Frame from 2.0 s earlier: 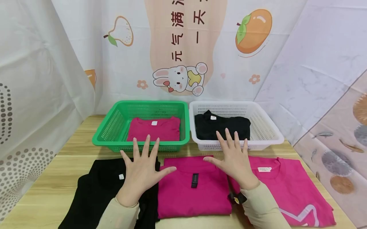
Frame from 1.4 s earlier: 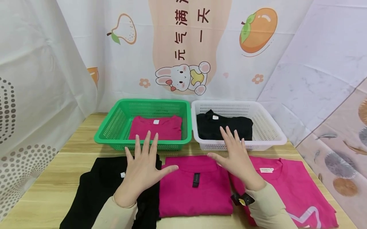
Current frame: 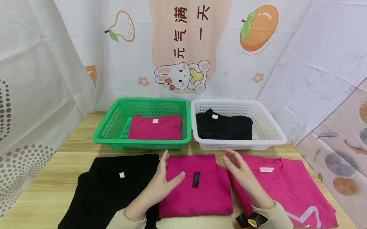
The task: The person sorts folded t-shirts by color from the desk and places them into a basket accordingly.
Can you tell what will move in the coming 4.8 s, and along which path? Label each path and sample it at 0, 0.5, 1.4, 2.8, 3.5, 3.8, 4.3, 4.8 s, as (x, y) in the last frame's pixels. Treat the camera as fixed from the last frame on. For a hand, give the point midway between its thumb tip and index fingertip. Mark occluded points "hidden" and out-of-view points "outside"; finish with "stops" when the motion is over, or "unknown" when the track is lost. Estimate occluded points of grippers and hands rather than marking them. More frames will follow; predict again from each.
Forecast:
magenta folded t-shirt with black tag: (196, 187) (196, 187) (196, 187) (198, 186) (195, 184) (195, 181) (191, 172) (188, 159)
left hand: (173, 162) (173, 163) (164, 163) (177, 178) (175, 171) (173, 169) (169, 160) (163, 150)
right hand: (223, 155) (223, 160) (219, 167) (210, 175) (210, 173) (211, 170) (213, 161) (212, 145)

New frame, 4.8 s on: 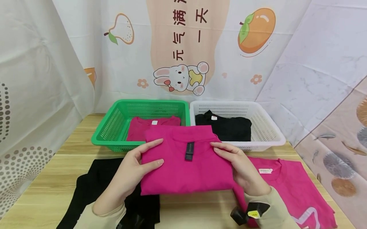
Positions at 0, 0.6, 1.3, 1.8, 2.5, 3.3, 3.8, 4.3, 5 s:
magenta folded t-shirt with black tag: (186, 160) (182, 147) (176, 134) (170, 121) (163, 116) (158, 121) (156, 121) (156, 123) (155, 129)
left hand: (162, 151) (158, 138) (155, 131) (148, 119) (139, 112) (134, 115) (132, 116) (132, 116) (126, 116)
right hand: (211, 146) (205, 135) (197, 126) (192, 111) (185, 109) (178, 114) (176, 115) stops

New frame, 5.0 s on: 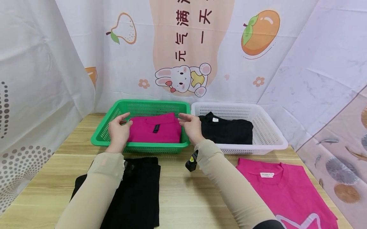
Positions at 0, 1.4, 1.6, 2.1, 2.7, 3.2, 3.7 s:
left hand: (127, 116) (144, 127) (148, 130) (157, 138) (171, 148) (182, 152) (193, 159)
right hand: (177, 118) (190, 131) (192, 134) (203, 138) (218, 142) (231, 148) (247, 153)

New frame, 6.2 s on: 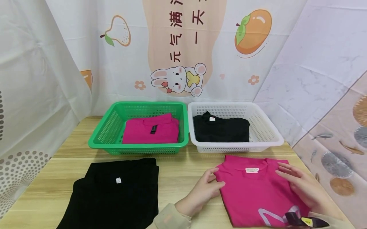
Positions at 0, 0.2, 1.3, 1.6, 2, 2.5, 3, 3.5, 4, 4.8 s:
pink folded t-shirt with star print: (263, 192) (256, 190) (245, 190) (246, 191) (242, 192) (239, 191) (235, 189) (231, 187) (228, 184) (216, 172)
left hand: (222, 178) (217, 174) (212, 174) (216, 179) (218, 182) (214, 181) (207, 180) (201, 178) (199, 174) (185, 167)

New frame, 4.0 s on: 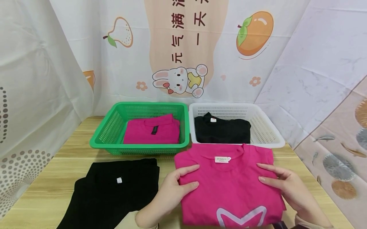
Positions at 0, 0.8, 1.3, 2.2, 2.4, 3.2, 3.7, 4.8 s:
pink folded t-shirt with star print: (229, 185) (216, 173) (208, 167) (190, 154) (186, 149) (172, 141) (166, 137) (153, 121)
left hand: (199, 175) (185, 167) (175, 157) (159, 146) (154, 141) (139, 132) (131, 127) (118, 112)
right hand: (259, 172) (248, 158) (240, 150) (221, 141) (217, 136) (203, 128) (196, 124) (183, 109)

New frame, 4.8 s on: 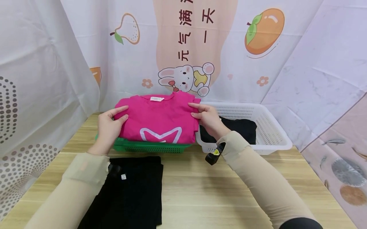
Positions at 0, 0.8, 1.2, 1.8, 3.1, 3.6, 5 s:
pink folded t-shirt with star print: (158, 119) (153, 117) (153, 121) (152, 123) (151, 128) stops
left hand: (124, 109) (121, 108) (122, 111) (122, 113) (120, 112) (116, 122) (103, 165)
right hand: (188, 107) (180, 106) (179, 110) (178, 112) (181, 109) (183, 121) (166, 161)

